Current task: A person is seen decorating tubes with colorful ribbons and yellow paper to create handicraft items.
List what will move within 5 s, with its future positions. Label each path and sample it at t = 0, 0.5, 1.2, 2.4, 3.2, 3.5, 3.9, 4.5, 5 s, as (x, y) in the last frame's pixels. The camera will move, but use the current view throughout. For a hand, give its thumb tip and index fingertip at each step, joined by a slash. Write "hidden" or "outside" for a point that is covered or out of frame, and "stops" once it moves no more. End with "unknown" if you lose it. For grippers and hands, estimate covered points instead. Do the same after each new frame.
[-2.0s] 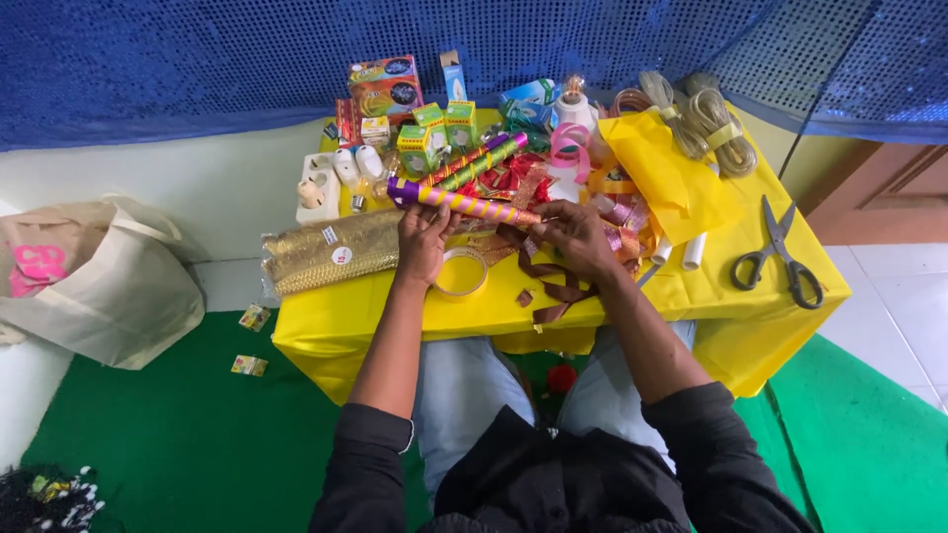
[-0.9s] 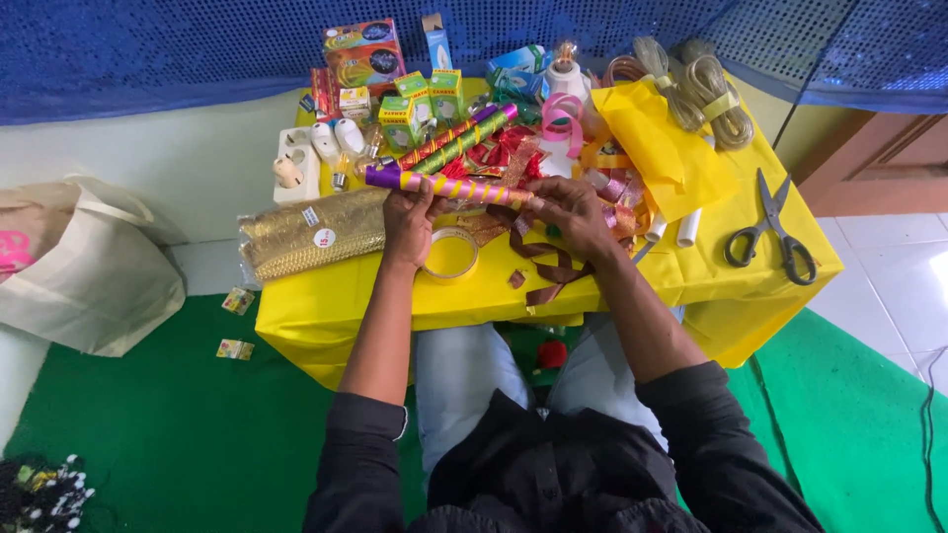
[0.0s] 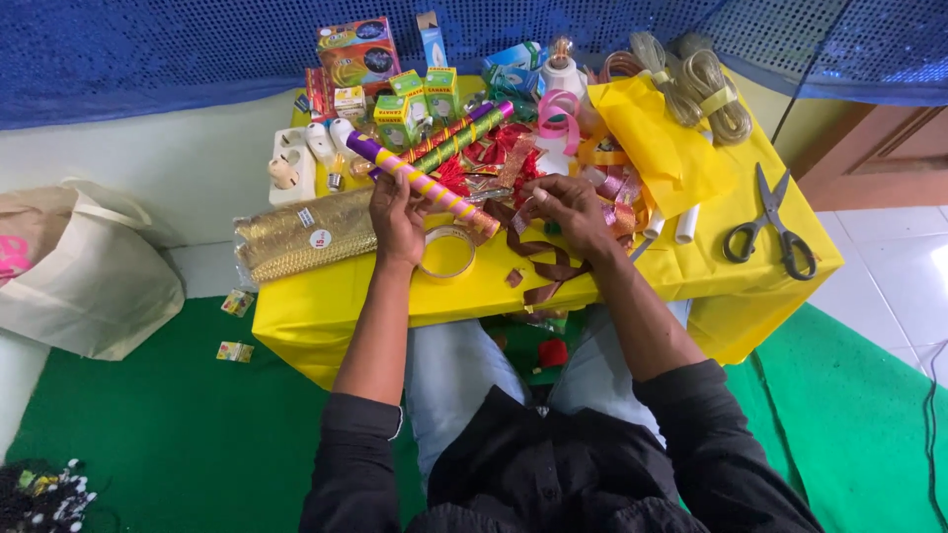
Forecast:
pink and yellow striped tube with purple end: (424, 185) (378, 181) (389, 181) (438, 180) (436, 189) (422, 150) (443, 135) (462, 133) (463, 152)
roll of clear tape: (446, 252) (446, 252) (452, 247) (491, 222) stops
left hand: (400, 171)/(404, 171) (342, 172)/(351, 168) (366, 162)/(371, 166) (419, 176)/(412, 173) (417, 179)/(409, 177) (394, 145)/(397, 156) (424, 132)/(416, 145) (445, 140)/(444, 152) (426, 141)/(436, 153)
right hand: (539, 192)/(527, 187) (532, 200)/(523, 194) (473, 267)/(472, 250) (521, 200)/(518, 184) (521, 203)/(522, 184) (541, 194)/(540, 177) (571, 200)/(565, 184) (571, 202)/(566, 187) (541, 161)/(550, 133)

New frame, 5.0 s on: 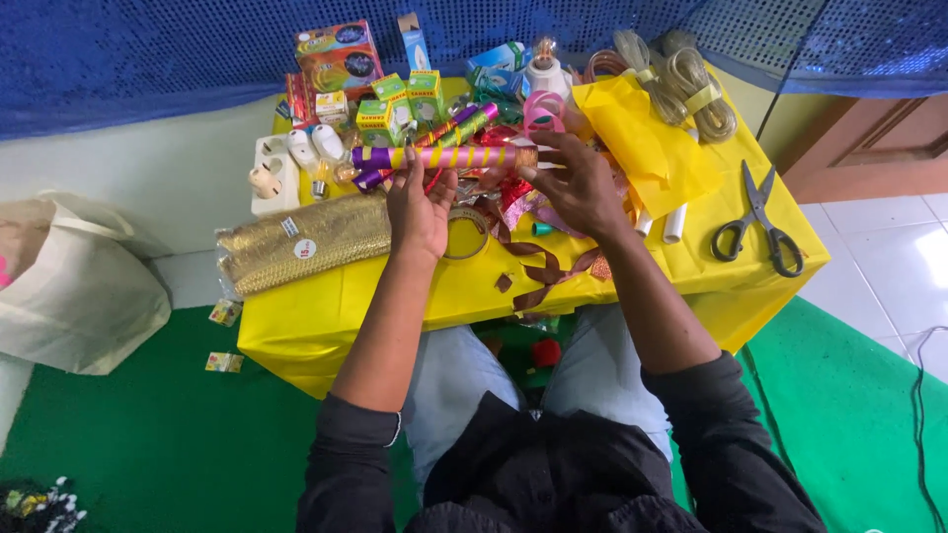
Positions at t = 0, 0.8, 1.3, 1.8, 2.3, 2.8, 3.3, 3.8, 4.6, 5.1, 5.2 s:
pink and yellow striped tube with purple end: (444, 157) (428, 173) (417, 178) (415, 183) (420, 184) (422, 187) (417, 189) (410, 189) (411, 196) stops
left hand: (406, 147)/(417, 158) (498, 178)/(482, 153) (467, 175)/(454, 165) (468, 179)/(453, 168) (470, 185)/(456, 177) (475, 186)/(463, 177) (497, 199)/(467, 181) (496, 207)/(465, 190) (481, 193)/(453, 190) (481, 193)/(461, 196) (479, 192)/(463, 196)
right hand: (523, 165)/(531, 136) (521, 165)/(518, 162) (501, 201)/(511, 161) (506, 197)/(509, 170) (499, 201)/(502, 173) (509, 190)/(505, 176) (509, 191)/(507, 175) (507, 184)/(498, 180) (506, 210)/(490, 208) stops

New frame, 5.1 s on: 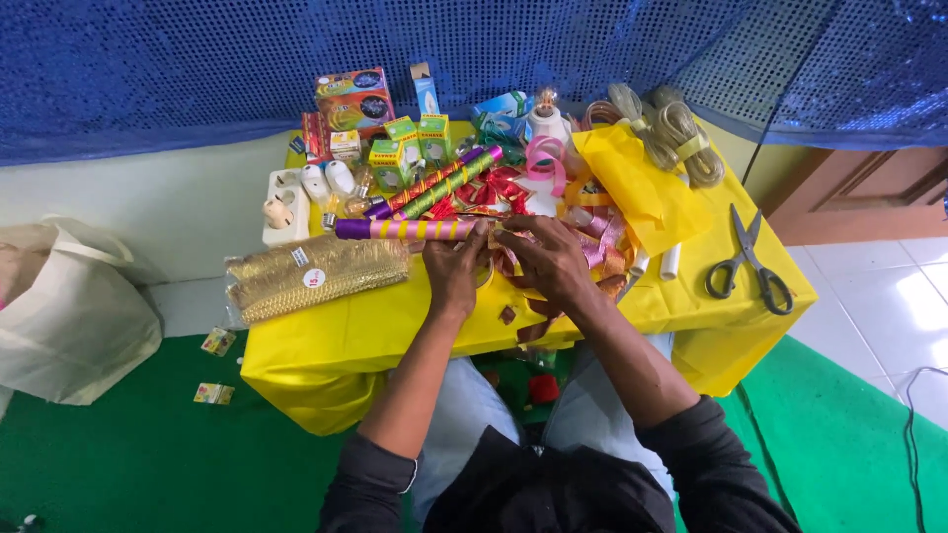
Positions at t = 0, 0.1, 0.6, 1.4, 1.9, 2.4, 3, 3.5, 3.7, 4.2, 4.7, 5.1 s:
pink and yellow striped tube with purple end: (416, 230) (414, 230) (387, 194) (408, 237) (411, 254) (422, 261) (406, 232) (397, 233) (396, 234) (395, 239) stops
left hand: (483, 223)/(465, 226) (482, 222)/(466, 226) (462, 175)/(464, 186) (500, 241)/(464, 227) (494, 256)/(470, 238) (504, 266)/(482, 249) (492, 248)/(472, 246) (480, 242)/(465, 240) (474, 241)/(460, 233) (481, 243)/(458, 243) stops
right hand: (508, 248)/(495, 241) (507, 248)/(494, 239) (491, 203)/(477, 191) (509, 241)/(507, 240) (510, 247)/(503, 246) (521, 241)/(515, 242) (537, 229)/(533, 230) (493, 269)/(493, 267) (493, 282)/(493, 271) (509, 248)/(506, 247) (503, 249)/(504, 244) (495, 253)/(492, 254)

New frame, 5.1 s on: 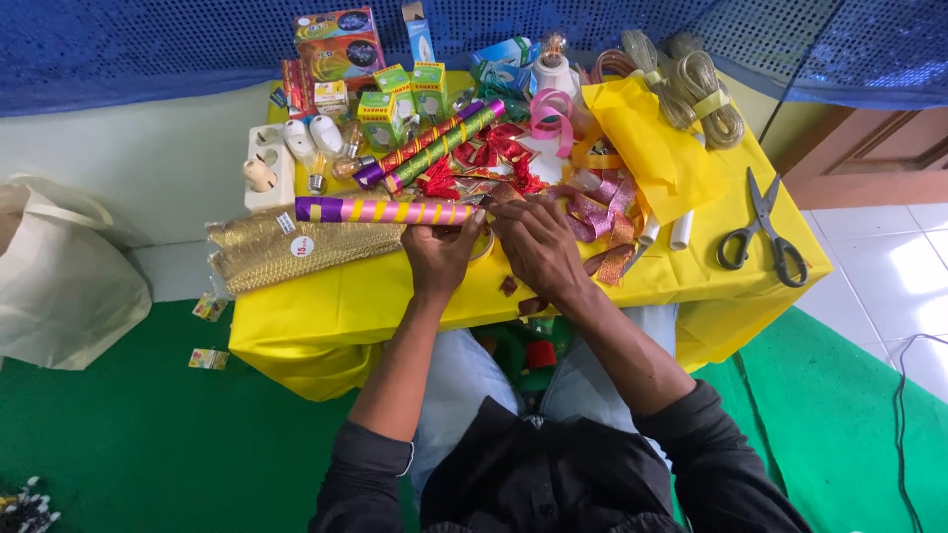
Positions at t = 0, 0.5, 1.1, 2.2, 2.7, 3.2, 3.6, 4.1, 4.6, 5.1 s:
pink and yellow striped tube with purple end: (391, 212) (392, 213) (385, 214) (395, 208) (406, 202) (418, 172) (472, 112) (475, 139) (473, 141) (467, 150)
left hand: (484, 217)/(461, 216) (483, 217)/(461, 216) (474, 212)/(454, 211) (483, 221)/(469, 225) (488, 221)/(476, 223) (480, 200)/(471, 187) (449, 168)/(443, 150) (453, 167)/(447, 156) (448, 165)/(444, 146) (421, 189)/(419, 187)
right hand: (498, 224)/(495, 225) (497, 226)/(493, 224) (486, 237)/(483, 234) (492, 231)/(492, 218) (495, 235)/(495, 218) (493, 237)/(497, 214) (567, 227)/(568, 214) (588, 235)/(587, 232) (585, 236)/(583, 237) (578, 242)/(578, 241)

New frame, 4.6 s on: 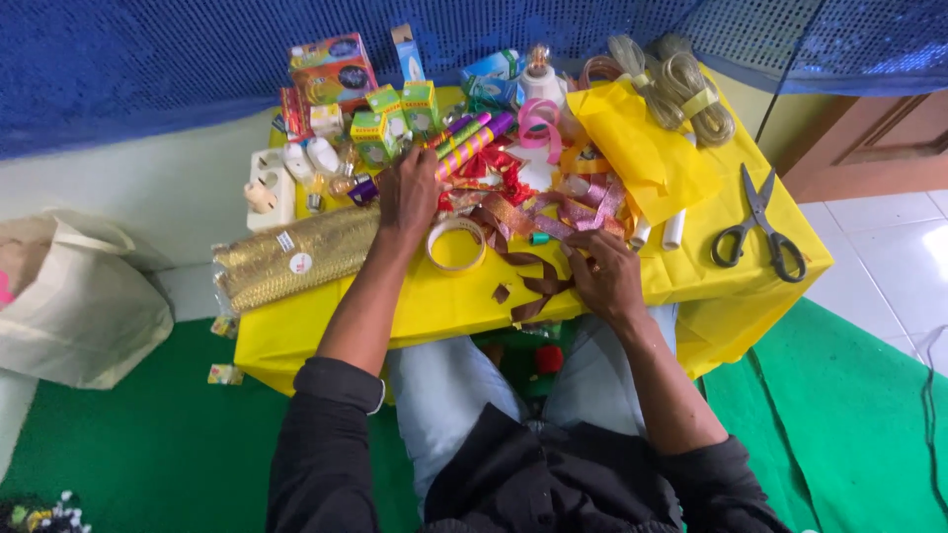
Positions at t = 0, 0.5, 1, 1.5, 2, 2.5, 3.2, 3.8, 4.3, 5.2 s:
pink and yellow striped tube with purple end: (458, 155) (441, 176) stops
dark brown ribbon: (535, 278) (535, 278) (535, 278) (536, 282) (549, 238) (550, 169) (497, 225) (495, 235) stops
yellow paper sheet: (640, 148) (640, 148) (640, 148) (640, 148) (640, 148) (640, 148) (640, 148) (640, 148) (618, 151) (496, 192)
left hand: (435, 180)/(429, 161) (402, 207)/(400, 206) (429, 230)/(422, 233) (453, 243)/(429, 265) (445, 241)/(424, 269) (424, 235)/(412, 256) stops
right hand: (568, 245)/(566, 246) (561, 252)/(562, 250) (570, 242)/(568, 236) (542, 272)/(542, 270) (559, 226)/(562, 219) (586, 142)/(584, 132) (488, 196)/(483, 206) (637, 212)/(672, 183) (639, 199)/(637, 190) (544, 218)/(538, 223)

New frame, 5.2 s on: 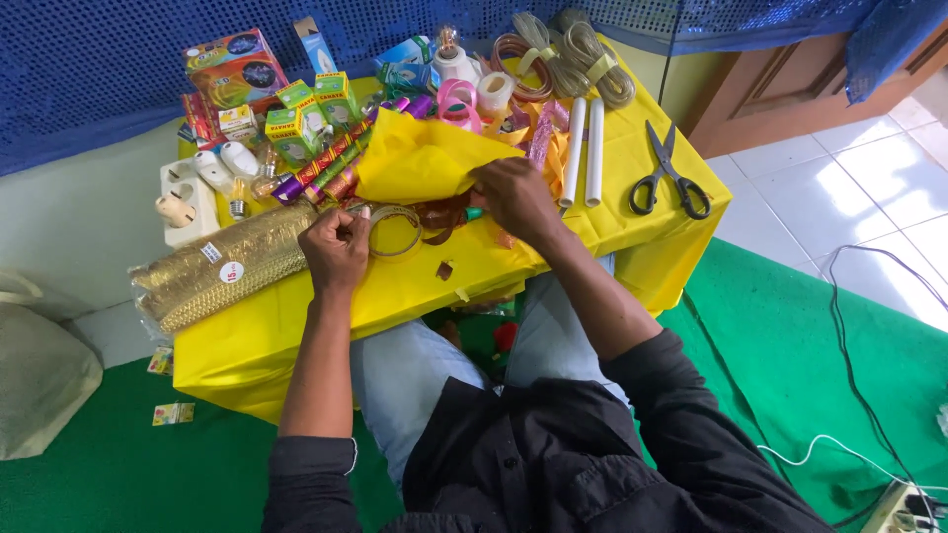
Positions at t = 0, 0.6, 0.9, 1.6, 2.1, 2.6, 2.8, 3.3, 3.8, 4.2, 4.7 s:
yellow paper sheet: (425, 158) (467, 146) (468, 122) (442, 90) stops
white plastic tube: (573, 151) (573, 151) (573, 151) (573, 151) (559, 129) (554, 115) (548, 114) (535, 94) (508, 53) (508, 53) (542, 103)
white plastic tube: (595, 151) (595, 151) (595, 151) (534, 106) (541, 94) (548, 85) (548, 91) (550, 92) (566, 120) (566, 120) (574, 126)
pink glitter ribbon: (492, 189) (492, 189) (492, 189) (492, 189) (492, 189) (492, 189) (492, 189) (492, 189) (467, 193) (495, 180) (506, 188)
left hand: (359, 212)/(356, 236) (361, 204)/(356, 230) (356, 191)/(347, 219) (341, 171)/(333, 194) (348, 170)/(338, 195) (342, 167)/(331, 192) stops
right hand: (478, 181)/(473, 187) (536, 113)/(533, 97) (539, 92)/(534, 74) (559, 152)/(565, 132) (557, 167)/(568, 145) (560, 160)/(574, 122) (561, 160)/(574, 120) (554, 137)/(564, 128) (464, 172)/(459, 165) (507, 151)/(498, 115) (578, 148)/(581, 126)

